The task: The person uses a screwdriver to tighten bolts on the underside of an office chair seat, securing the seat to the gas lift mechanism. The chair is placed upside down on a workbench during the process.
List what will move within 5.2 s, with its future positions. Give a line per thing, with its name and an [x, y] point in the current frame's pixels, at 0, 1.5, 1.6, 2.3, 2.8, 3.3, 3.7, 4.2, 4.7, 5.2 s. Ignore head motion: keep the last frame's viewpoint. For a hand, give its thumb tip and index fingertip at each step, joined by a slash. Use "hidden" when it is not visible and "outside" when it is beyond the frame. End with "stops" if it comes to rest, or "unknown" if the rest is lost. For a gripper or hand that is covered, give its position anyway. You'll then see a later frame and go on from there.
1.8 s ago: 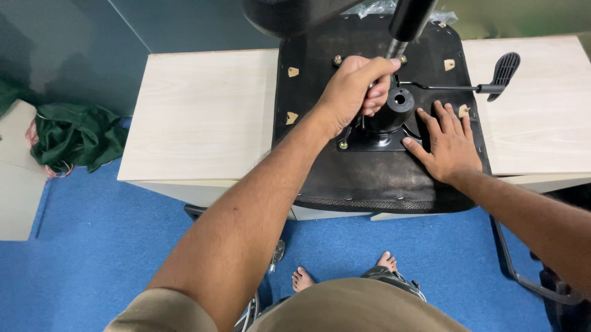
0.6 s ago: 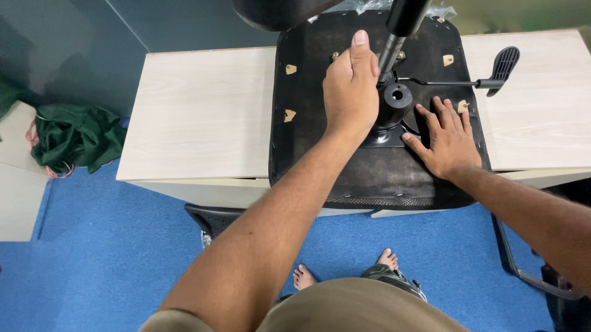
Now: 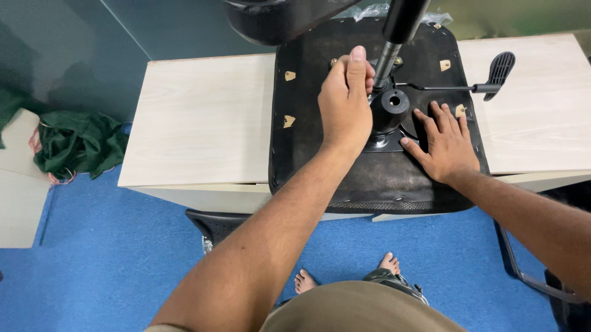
black-handled screwdriver: hidden [352, 117] [350, 110] [346, 104] [352, 118] [354, 119] [357, 120] [356, 116] [354, 112] [353, 107]
left hand: [359, 50]/[374, 79] [382, 59]/[363, 97] [373, 57]/[360, 88] [358, 56]/[355, 90] [392, 68]/[361, 97] [375, 46]/[386, 75] [388, 66]/[372, 97] [340, 48]/[353, 82] [345, 48]/[361, 72] [371, 58]/[365, 91]

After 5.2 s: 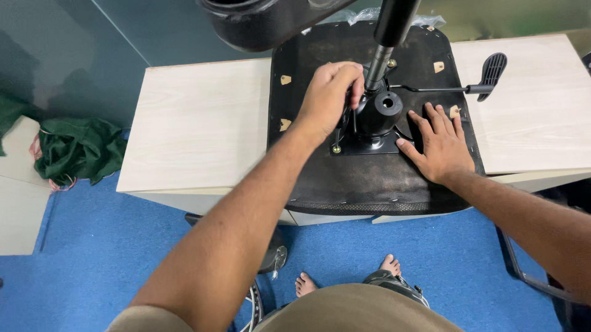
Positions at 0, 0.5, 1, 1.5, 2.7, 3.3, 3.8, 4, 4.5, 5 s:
black-handled screwdriver: [346, 111] [342, 118] [346, 114] [351, 110] [334, 108] [352, 120] hidden hidden hidden [363, 102]
left hand: [363, 63]/[358, 94] [370, 57]/[348, 93] [338, 52]/[356, 88] [365, 61]/[362, 89] [348, 61]/[338, 87] [365, 58]/[361, 97] [348, 55]/[369, 80] [357, 40]/[369, 84] [355, 59]/[372, 77] [379, 66]/[373, 92]

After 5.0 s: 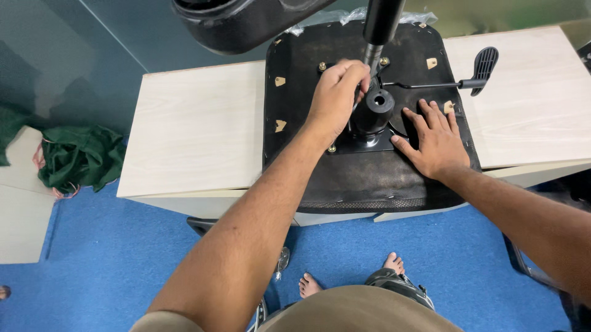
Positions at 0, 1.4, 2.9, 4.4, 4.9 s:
black-handled screwdriver: [355, 100] [341, 107] [339, 114] hidden hidden
left hand: [369, 64]/[365, 90] [360, 59]/[360, 90] [349, 59]/[352, 84] [324, 52]/[343, 72] [309, 53]/[332, 80]

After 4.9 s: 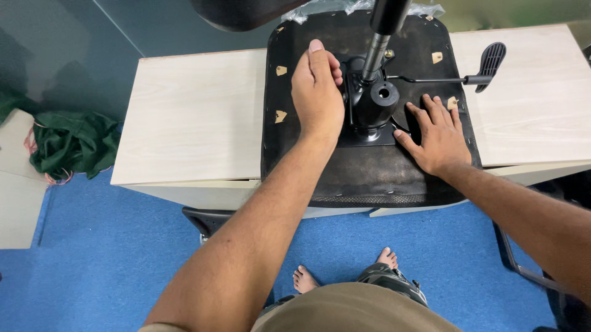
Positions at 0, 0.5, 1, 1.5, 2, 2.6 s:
left hand: [315, 42]/[337, 71] [362, 54]/[359, 84] [361, 49]/[349, 85] [352, 39]/[356, 83] [335, 40]/[341, 61] [326, 41]/[348, 63]

